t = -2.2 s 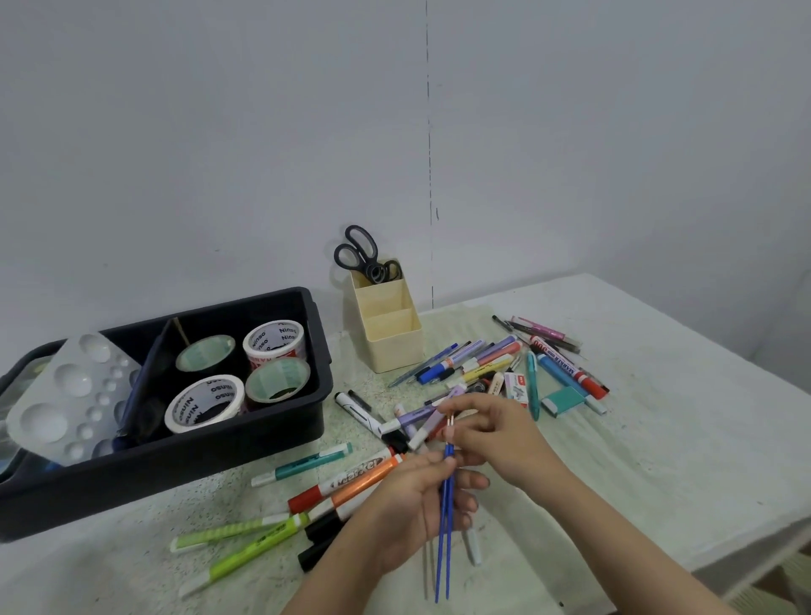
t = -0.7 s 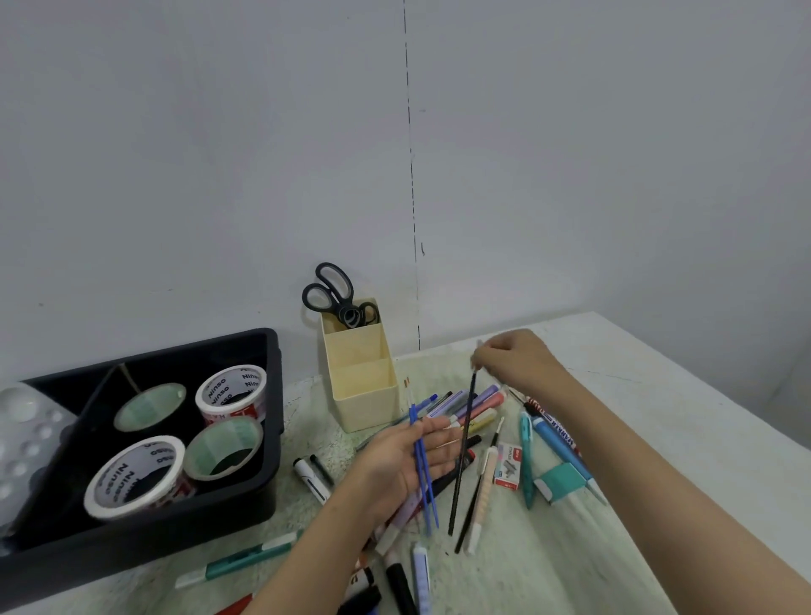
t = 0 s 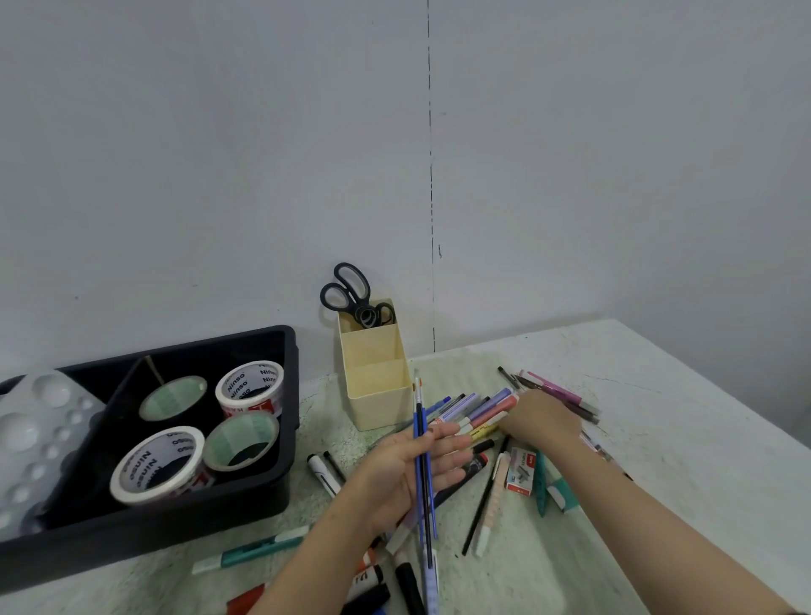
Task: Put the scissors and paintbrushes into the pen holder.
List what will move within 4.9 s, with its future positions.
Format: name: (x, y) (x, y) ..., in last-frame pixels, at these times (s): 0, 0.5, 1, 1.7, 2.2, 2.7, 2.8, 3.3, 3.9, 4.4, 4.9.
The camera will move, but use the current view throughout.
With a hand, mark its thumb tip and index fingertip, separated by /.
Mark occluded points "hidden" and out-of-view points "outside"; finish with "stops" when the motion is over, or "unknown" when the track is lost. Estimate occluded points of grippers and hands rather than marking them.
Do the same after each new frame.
blue paintbrushes: (423, 463) (421, 468) (434, 463) (424, 447) (398, 309) (351, 266) (350, 268) (344, 300) (341, 313) (345, 304) (347, 313)
black paintbrush: (424, 476) (423, 481) (435, 476) (421, 460) (397, 314) (350, 270) (349, 272) (346, 300) (344, 308) hidden hidden
black paintbrush: (484, 497) (485, 485) (454, 476) (428, 462) (398, 319) (351, 270) (350, 272) (348, 300) (345, 308) hidden hidden
large black scissors: (351, 295) (351, 295) (351, 295) (351, 295) (351, 295) (351, 295) (351, 295) (351, 295) (350, 290) (357, 284) (380, 285)
left hand: (434, 434)/(461, 430) (435, 438)/(461, 435) (449, 435)/(479, 437) (442, 425)/(470, 427) (354, 381)/(349, 352) (363, 380)/(344, 346) (362, 380)/(343, 347) (369, 395)/(349, 372) (355, 343)/(340, 308) (369, 292)/(351, 262) (361, 305)/(359, 296)
right hand: (512, 421)/(509, 424) (515, 416)/(523, 421) (469, 385)/(473, 398) (424, 378)/(420, 370) (420, 259)/(419, 255) (359, 232)/(356, 231) (358, 233)/(355, 232) (342, 271)/(342, 271) (363, 262)/(352, 262) (359, 272)/(356, 260) (391, 273)/(398, 259)

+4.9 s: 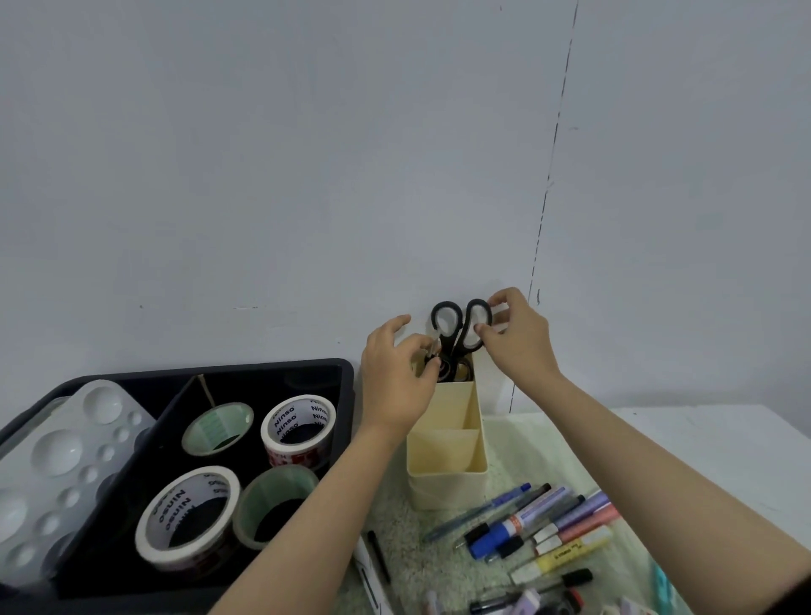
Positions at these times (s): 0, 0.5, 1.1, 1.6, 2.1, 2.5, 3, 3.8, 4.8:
lavender marker with blue cap: (517, 522) (517, 522) (517, 522) (535, 518) (531, 517) (545, 435) (485, 402) (483, 425) (483, 425)
white marker with black cap and end: (371, 578) (371, 578) (371, 578) (371, 578) (383, 572) (392, 567) (423, 429) (470, 424) (474, 435)
left hand: (434, 357)/(434, 346) (417, 357)/(416, 359) (411, 363)/(392, 324) (521, 570)/(525, 569) (398, 563)/(402, 554) (396, 566)/(388, 554) (418, 412)/(411, 353) (459, 426)/(481, 406) outside
right hand: (476, 321)/(487, 304) (458, 346)/(459, 342) (492, 372)/(487, 368) (549, 502)/(533, 486) (564, 502)/(559, 503) (568, 402)/(580, 377) (481, 391)/(481, 370) (505, 450)/(490, 393) outside

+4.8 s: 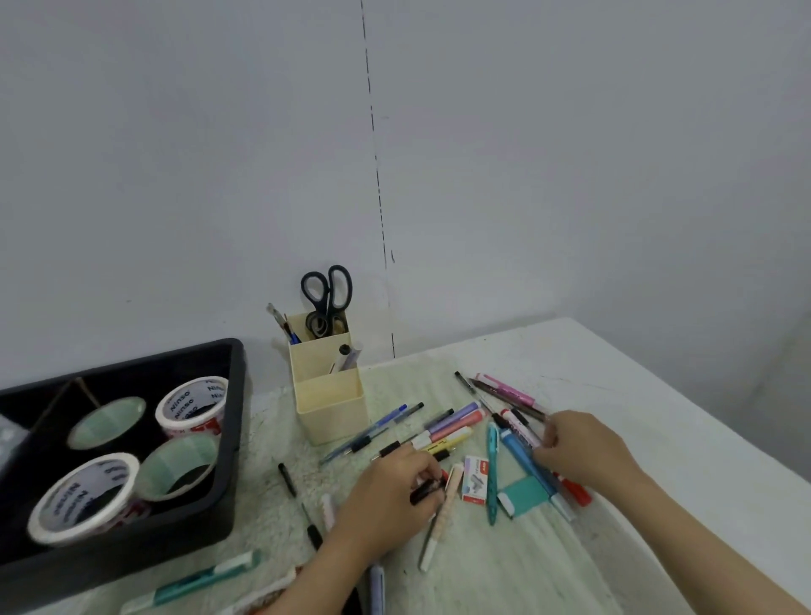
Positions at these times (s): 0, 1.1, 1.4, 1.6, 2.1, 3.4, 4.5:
red and white marker: (542, 453) (499, 505) (422, 411) (357, 343) (320, 339) (335, 356) hidden
black marker with red cap: (426, 489) (420, 481) (335, 397) (286, 359) (298, 338) (332, 359) (332, 359)
white marker with dark red cap: (262, 596) (262, 596) (262, 596) (262, 596) (262, 596) (280, 583) (259, 334)
pale pink marker with black cap: (331, 515) (331, 515) (331, 515) (331, 515) (331, 515) (343, 571) (321, 339)
left hand: (443, 488)/(444, 473) (411, 492)/(417, 474) (338, 396)/(334, 377) (291, 362)/(286, 346) (297, 343)/(299, 328) (270, 562)/(283, 550) (259, 331)/(252, 309)
right hand: (534, 445)/(548, 450) (496, 486)/(509, 416) (433, 394)/(454, 353) (365, 333)/(382, 299) (323, 344)/(309, 312) (310, 502)/(337, 507) (327, 320)/(327, 309)

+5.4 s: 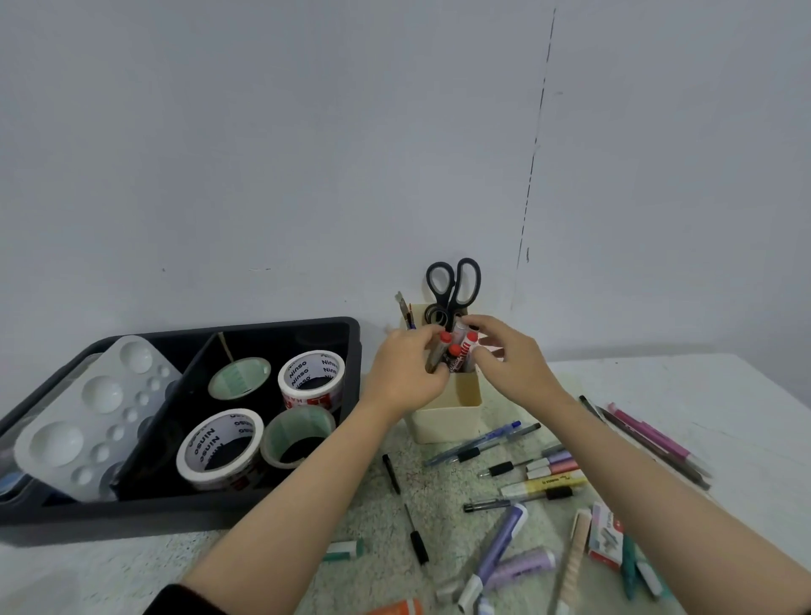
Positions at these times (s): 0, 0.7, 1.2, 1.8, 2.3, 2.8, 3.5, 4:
black marker with red cap: (452, 354) (437, 349) (432, 351) (439, 362) stops
lavender marker with blue cap: outside outside outside outside outside outside outside (336, 428)
white marker with black cap: outside outside outside outside outside outside (435, 566) (451, 316)
left hand: (444, 359)/(445, 325) (444, 361)/(461, 331) (441, 353)/(452, 340) (416, 361)/(431, 337) (357, 571)/(371, 569) outside outside (344, 417)/(342, 398)
right hand: (473, 344)/(455, 321) (473, 343)/(458, 332) (474, 316)/(456, 314) (477, 329)/(472, 322) outside/(400, 614) outside/(389, 612) (470, 485)/(464, 468) (485, 287)/(481, 273)

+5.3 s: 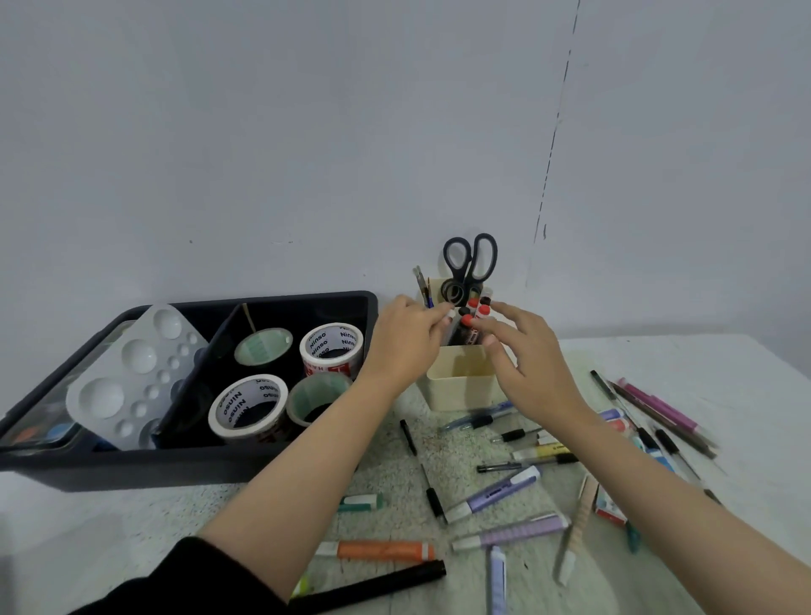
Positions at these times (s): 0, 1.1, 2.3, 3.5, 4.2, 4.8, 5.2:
all-black marker: (370, 587) (399, 545) (458, 317) hidden hidden hidden hidden
lavender marker with black cap: outside outside (387, 321) (434, 317) hidden hidden hidden
left hand: (444, 312)/(450, 299) outside (378, 311)/(373, 273) (442, 308)/(441, 281) (435, 321)/(440, 297) (444, 322)/(452, 297) (438, 336)/(453, 302)
right hand: (489, 332)/(467, 318) (421, 540)/(417, 527) (457, 295)/(452, 280) (483, 311)/(473, 282) (474, 314)/(468, 296) (475, 314)/(473, 275) (494, 345)/(483, 335)

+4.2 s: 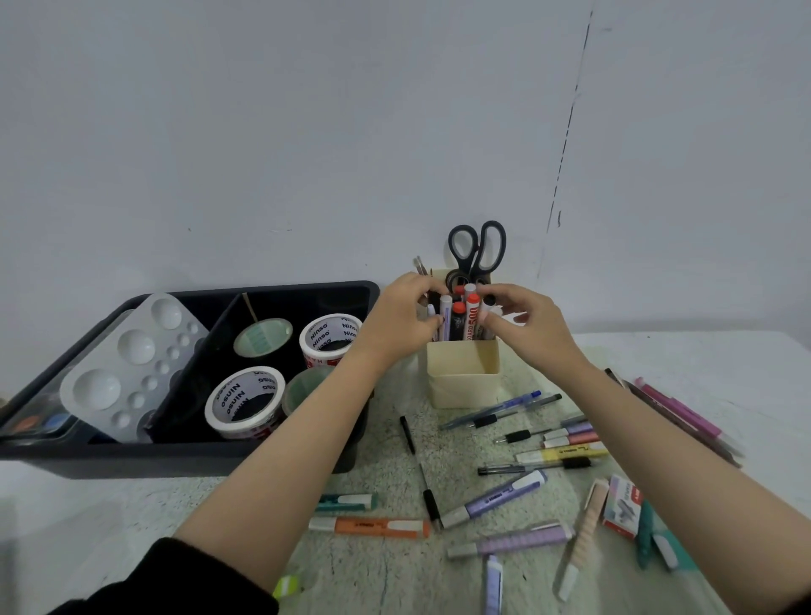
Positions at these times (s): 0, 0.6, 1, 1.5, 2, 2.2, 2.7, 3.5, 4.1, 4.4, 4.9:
clear pen with black grip: (535, 467) (535, 467) (535, 467) (515, 478) (446, 457) (434, 467) (426, 451) (416, 465) (449, 474) (429, 462) (454, 477)
clear pen with black grip: (539, 431) (539, 431) (539, 431) (532, 433) (526, 435) (524, 435) (457, 457) (433, 456) (460, 472) (439, 458) (465, 475)
clear pen with black grip: (511, 411) (511, 411) (511, 411) (511, 411) (511, 411) (511, 411) (511, 411) (520, 416) (480, 468) (455, 455) (482, 471)
blue ballpoint pen: (492, 410) (492, 410) (492, 410) (492, 410) (492, 410) (492, 410) (492, 410) (492, 410) (492, 410) (492, 410) (505, 486)
left hand: (438, 316)/(444, 290) (447, 317)/(456, 291) (438, 333)/(455, 297) (448, 471)/(468, 447) (460, 457)/(476, 446) (447, 448)/(466, 454) (448, 437)/(479, 448) (442, 453)/(462, 437) (480, 472)/(502, 453) (462, 461)/(478, 442) (483, 488)/(510, 468)
right hand: (478, 310)/(473, 289) (479, 309)/(479, 267) (498, 344)/(487, 332) (498, 465)/(499, 467) (495, 415)/(481, 415) (498, 430)/(487, 428) (477, 528)/(455, 509) (548, 391)/(544, 383) (528, 399)/(518, 386) (529, 398)/(530, 401) (499, 403)/(494, 402)

